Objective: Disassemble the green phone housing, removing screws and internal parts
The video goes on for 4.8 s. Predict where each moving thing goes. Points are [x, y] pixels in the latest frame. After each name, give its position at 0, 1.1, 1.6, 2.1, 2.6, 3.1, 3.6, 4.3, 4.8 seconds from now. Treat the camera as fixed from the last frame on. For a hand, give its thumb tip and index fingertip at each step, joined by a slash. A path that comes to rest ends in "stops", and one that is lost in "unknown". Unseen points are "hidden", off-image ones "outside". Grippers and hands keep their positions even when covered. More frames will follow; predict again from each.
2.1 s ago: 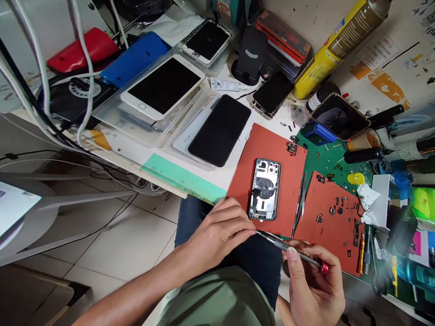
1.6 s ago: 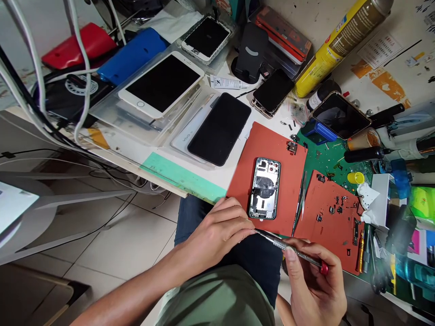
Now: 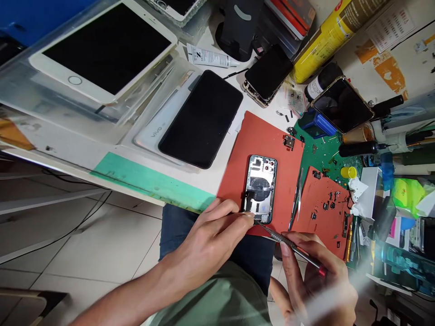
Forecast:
silver precision screwdriver with red cap: [294, 247] [294, 240] [295, 244] [295, 248] [300, 250] [295, 247] [285, 244] stops
left hand: [242, 222]/[256, 219] [251, 228]/[256, 232] [251, 228]/[256, 229] [249, 229]/[255, 230] [247, 227]/[255, 227] [242, 224]/[252, 226] stops
right hand: [282, 250]/[293, 247] [294, 243]/[306, 237] [292, 247]/[308, 241] [291, 254]/[303, 244] [291, 254]/[302, 245] [287, 248]/[301, 240] [279, 242]/[277, 237] [278, 240]/[271, 239] [278, 237]/[272, 238]

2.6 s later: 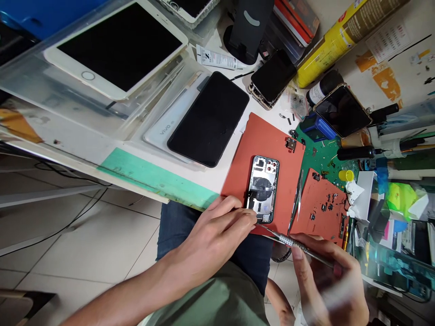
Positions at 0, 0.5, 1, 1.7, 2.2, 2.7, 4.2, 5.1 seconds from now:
silver precision screwdriver with red cap: [301, 248] [297, 245] [288, 242] [286, 242] [286, 240] [284, 238] [309, 235] [300, 234]
left hand: [250, 225]/[258, 225] [245, 222]/[255, 224] [245, 222]/[256, 223] [246, 221]/[256, 224] [246, 222]/[256, 224] [249, 223]/[257, 221] [261, 221]/[275, 220] [256, 218]/[274, 220]
right hand: [292, 252]/[304, 243] [288, 246]/[303, 238] [281, 240]/[281, 235] [280, 238]/[276, 236] [281, 236]/[276, 235] [278, 235]/[278, 248] [299, 230]/[312, 233] [295, 234]/[296, 246]

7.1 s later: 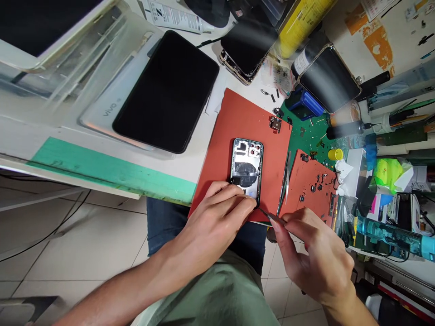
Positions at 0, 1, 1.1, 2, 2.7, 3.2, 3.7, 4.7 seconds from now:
silver precision screwdriver with red cap: [283, 224] [285, 225] [284, 225] [285, 226] [291, 232] [284, 226] [276, 227] [363, 263]
left hand: [243, 208]/[257, 208] [242, 207]/[257, 206] [242, 208]/[257, 206] [244, 208]/[257, 207] [236, 212]/[251, 208] [232, 214]/[248, 208] [233, 213]/[249, 207] [241, 217]/[251, 211]
right hand: [279, 228]/[279, 233] [279, 218]/[277, 226] [278, 219]/[278, 227] [279, 218]/[280, 227] [287, 227]/[293, 232] [274, 222]/[283, 224] [269, 223]/[269, 232] [352, 260]/[379, 269]

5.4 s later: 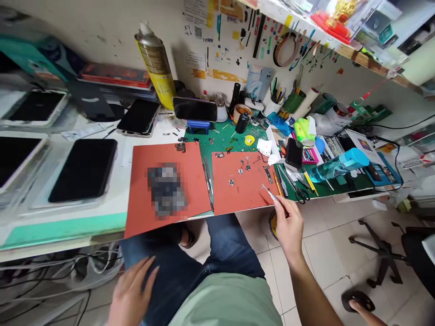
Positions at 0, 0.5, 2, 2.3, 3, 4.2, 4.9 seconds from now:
silver precision screwdriver with red cap: [273, 197] [258, 191] [285, 179] [284, 179] [286, 177] [109, 199] [111, 193]
left hand: [156, 269]/[158, 259] [193, 252]/[202, 238] unknown
right hand: [279, 202]/[275, 197] [261, 199]/[258, 196] [289, 181]/[286, 185] [290, 184]/[285, 186] [293, 179]/[286, 185] [104, 200]/[118, 199] [173, 187]/[186, 194]

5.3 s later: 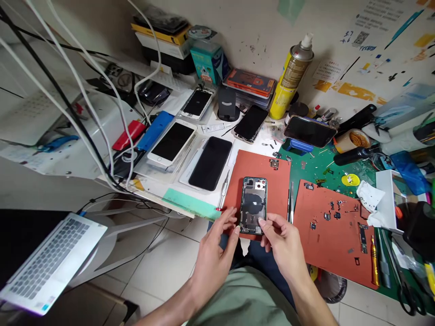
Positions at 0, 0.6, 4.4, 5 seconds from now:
open green phone housing: [253, 206] [254, 222] hidden [266, 213]
small black phone component: hidden hidden [333, 216] [275, 233]
left hand: [237, 228]/[235, 209] [248, 230]/[251, 228] unknown
right hand: [260, 218]/[259, 223] [262, 246]/[258, 242] [335, 219]/[325, 224] [282, 235]/[275, 233]

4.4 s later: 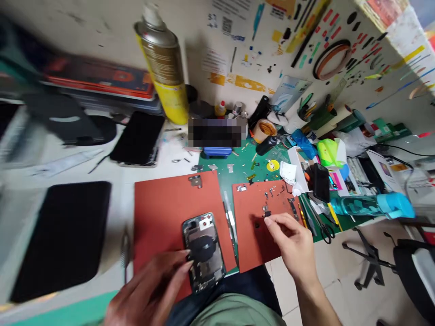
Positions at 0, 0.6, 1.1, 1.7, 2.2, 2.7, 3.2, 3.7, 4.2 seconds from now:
small black phone component: [267, 215] [208, 288] [206, 284] [208, 310] [197, 284] [189, 230] stops
right hand: [269, 218]/[264, 224] [213, 291]/[211, 283] [211, 284]/[203, 284] [230, 306]/[207, 324] [210, 273]/[208, 280] [188, 225]/[191, 233] [189, 224]/[193, 232] stops

